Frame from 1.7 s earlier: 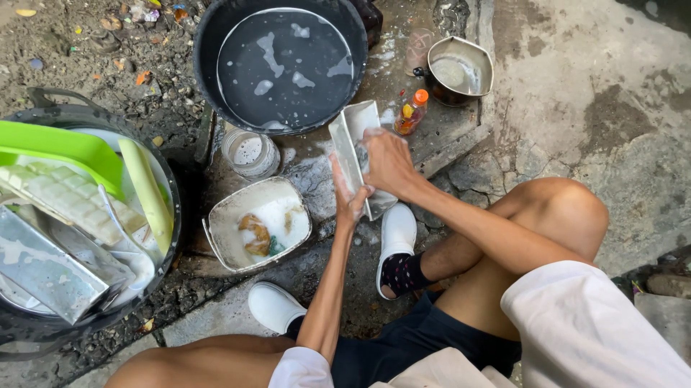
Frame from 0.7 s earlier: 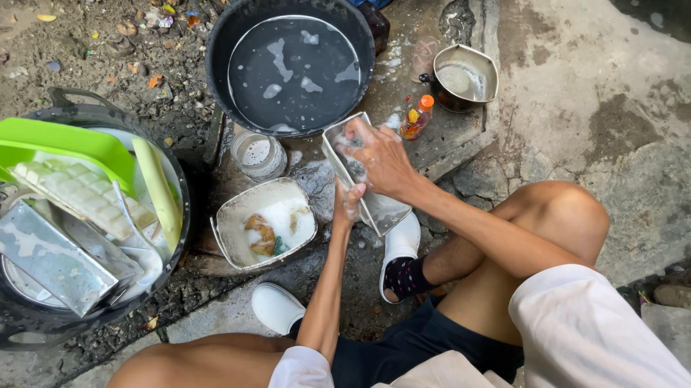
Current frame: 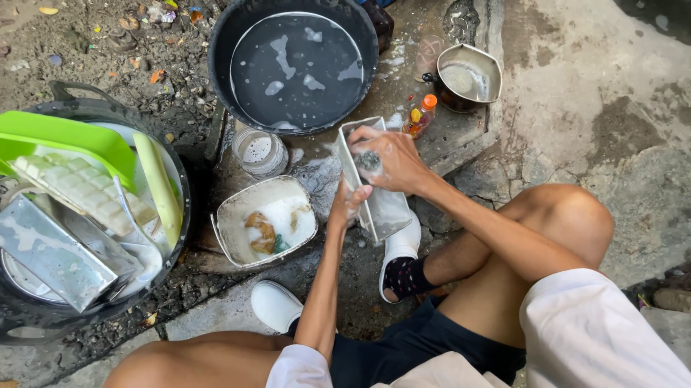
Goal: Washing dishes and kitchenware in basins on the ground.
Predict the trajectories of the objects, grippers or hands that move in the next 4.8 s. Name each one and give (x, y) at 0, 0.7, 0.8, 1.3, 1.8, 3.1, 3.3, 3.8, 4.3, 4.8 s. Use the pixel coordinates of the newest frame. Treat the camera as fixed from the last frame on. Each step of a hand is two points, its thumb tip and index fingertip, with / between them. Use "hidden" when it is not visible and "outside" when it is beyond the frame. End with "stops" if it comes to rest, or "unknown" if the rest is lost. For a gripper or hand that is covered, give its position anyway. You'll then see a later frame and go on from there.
metal loaf pan: (374, 181) (363, 178) (357, 171) (360, 172) (359, 168) (236, 200) (240, 203) (173, 144) (38, 205) (77, 189)
steel wool scrubber: (367, 162) (372, 171) (371, 169) (362, 159) (387, 134) (298, 164) (297, 182) (296, 223) stops
left hand: (368, 189)/(360, 162) (377, 196)/(355, 167) (373, 192)/(349, 156) (373, 191)/(356, 162) (364, 181)/(344, 156) (205, 216)/(209, 201) (208, 220)/(218, 203) (192, 220)/(217, 197) (252, 189)/(247, 180) (315, 159)/(315, 157)
right hand: (362, 169)/(353, 155) (378, 190)/(376, 159) (380, 199)/(383, 185) (364, 163)/(358, 144) (377, 128)/(375, 121) (278, 186)/(281, 167) (264, 198)/(270, 198) (227, 168)/(188, 132) (72, 186)/(14, 201) (256, 125)/(253, 102)

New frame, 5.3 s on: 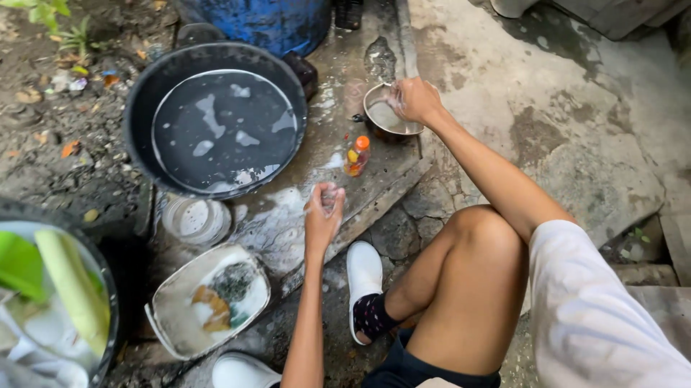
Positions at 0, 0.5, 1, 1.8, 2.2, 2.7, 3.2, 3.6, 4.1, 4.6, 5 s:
small metal pot with blackened outside: (392, 112) (399, 111) (336, 131) (312, 205) (316, 209) (314, 186) (317, 185) (313, 193) (306, 197) (293, 208) (294, 224)
yellow-brown sponge: (212, 308) (212, 308) (212, 308) (212, 308) (212, 308) (212, 308) (230, 305) (213, 312) (200, 303) (285, 221) (301, 242)
left hand: (343, 190)/(334, 188) (336, 193)/(328, 192) (284, 201)/(286, 196) (282, 224)/(293, 219) (298, 224)/(306, 222) (313, 229)/(321, 217) (314, 221)/(322, 212) (309, 226)/(316, 218) (302, 229)/(300, 231) (287, 238)/(295, 226) (281, 251)/(249, 235)
right hand: (384, 101)/(396, 99) (400, 133)/(402, 125) (361, 170)/(353, 162) (306, 220)/(296, 213) (303, 236)/(293, 223) (219, 311)/(210, 307) (240, 302)/(234, 296) (226, 328)/(246, 296) (205, 321)/(184, 284) (279, 234)/(290, 207) (306, 249)/(299, 242)

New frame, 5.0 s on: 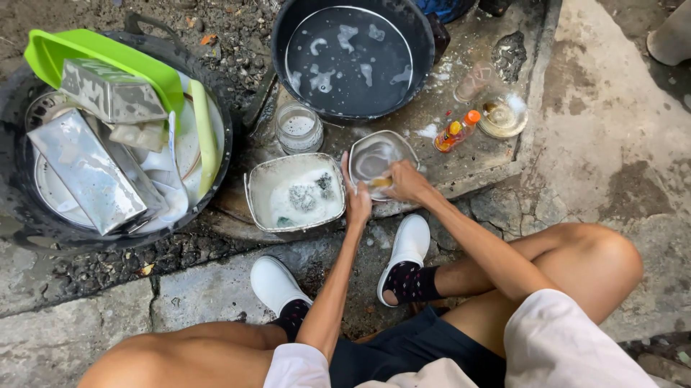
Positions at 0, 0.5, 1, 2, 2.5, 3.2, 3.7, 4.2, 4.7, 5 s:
small metal pot with blackened outside: (382, 164) (386, 167) (399, 167) (404, 169) (411, 164) (417, 165) (401, 155) (400, 163) (387, 164) (386, 158)
yellow-brown sponge: (381, 182) (384, 185) (378, 177) (393, 156) (401, 144) (435, 126) (402, 157) (387, 166) (415, 149) (415, 140)
left hand: (363, 181)/(348, 152) (362, 184)/(346, 154) (369, 182)/(358, 148) (373, 183)/(358, 156) (380, 179)/(364, 154) (388, 179)/(370, 152) (372, 172)/(356, 153) (371, 175)/(353, 166) (368, 184)/(354, 174) (377, 183)/(358, 182)
right hand: (382, 190)/(377, 182) (387, 191)/(386, 184) (379, 188)/(373, 181) (420, 162)/(417, 149) (405, 148)/(396, 142) (436, 104)/(438, 112) (392, 151)/(411, 143) (399, 176)/(395, 148) (409, 163)/(427, 153) (414, 147)/(420, 137)

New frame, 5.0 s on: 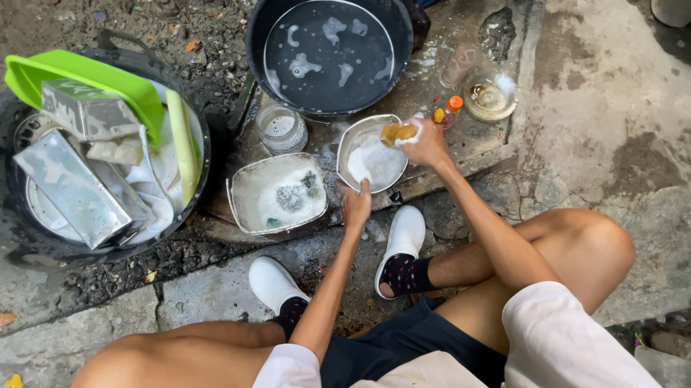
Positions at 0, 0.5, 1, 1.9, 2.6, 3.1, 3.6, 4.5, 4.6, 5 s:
small metal pot with blackened outside: (373, 154) (391, 156) (393, 157) (390, 168) (387, 160) (378, 169) (380, 170) (395, 149) stops
yellow-brown sponge: (398, 134) (393, 119) (395, 108) (385, 123) (416, 109) (389, 143) (392, 156) (443, 107) (433, 118) (376, 161)
left hand: (364, 180)/(347, 179) (380, 162)/(383, 157) (379, 165)/(379, 159) (358, 147)/(366, 153) (345, 152)/(352, 175) (354, 151)/(363, 160) (351, 152)/(362, 169) (374, 175)/(357, 150) (367, 174)/(355, 145) (361, 171)/(355, 143)
right hand: (398, 141)/(403, 130) (389, 128)/(398, 127) (387, 106)/(394, 103) (373, 133)/(381, 122) (401, 113)/(407, 106) (376, 139)/(388, 132) (387, 157)/(390, 145) (430, 110)/(436, 104) (418, 125)/(428, 116) (366, 175)/(360, 163)

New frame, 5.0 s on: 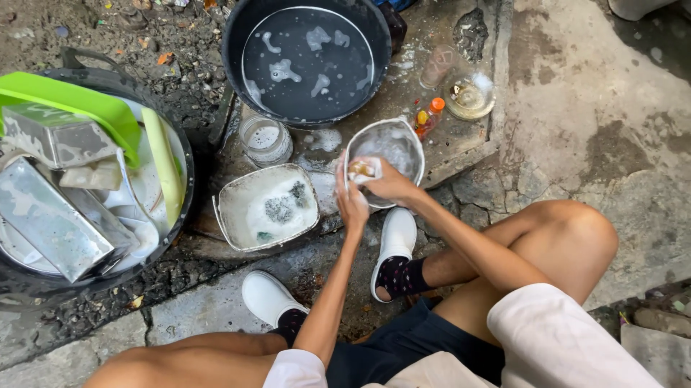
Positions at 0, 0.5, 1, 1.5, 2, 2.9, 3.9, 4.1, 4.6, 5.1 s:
steel wool scrubber: (279, 209) (279, 209) (279, 209) (274, 213) (281, 211) (273, 225) (366, 165) (373, 138) (374, 132) (396, 133)
small metal pot with blackened outside: (385, 161) (385, 163) (370, 173) (359, 166) (369, 169) (355, 157) (362, 170) (364, 166) (363, 173) (372, 171)
yellow-brown sponge: (363, 169) (363, 175) (367, 158) (265, 221) stops
left hand: (349, 181)/(341, 153) (350, 183)/(341, 152) (347, 188)/(324, 183) (355, 192)/(345, 185) (375, 198)/(360, 175) (373, 178)/(366, 166) (349, 169)/(348, 168) (349, 169)/(348, 172) stops
right hand: (354, 185)/(347, 172) (357, 185)/(361, 172) (358, 171)/(362, 158) (290, 228)/(265, 205) (299, 222)/(275, 201) (277, 247)/(267, 217) (363, 151)/(370, 146) (366, 137)/(372, 130) (365, 134)/(373, 124) (383, 142)/(387, 132)

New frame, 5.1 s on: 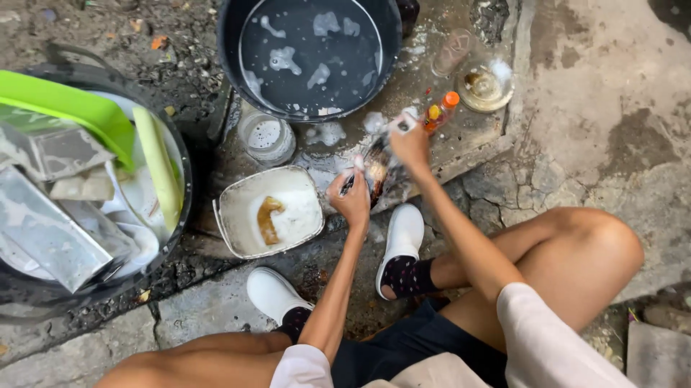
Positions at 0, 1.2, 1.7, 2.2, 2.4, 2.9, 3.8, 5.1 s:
steel wool scrubber: (404, 126) (387, 154) (410, 122) (409, 122) (410, 120) (385, 135) hidden (234, 257)
small metal pot with blackened outside: (378, 167) (363, 172) (370, 165) (371, 164) (366, 165) (360, 160) (363, 150) (307, 141)
left hand: (358, 169)/(352, 173) (344, 151)/(348, 159) (313, 148)/(323, 175) (334, 148)/(343, 173) (311, 152)/(324, 186) (347, 146)/(334, 160) (302, 164)/(314, 157) (330, 215)/(315, 211)
right hand: (389, 137)/(394, 125) (369, 140)/(384, 134) (412, 107)/(414, 105) (408, 114)/(416, 110) (425, 104)/(418, 101) (391, 112)/(394, 113) (416, 117)/(396, 116) (341, 112)/(343, 110)

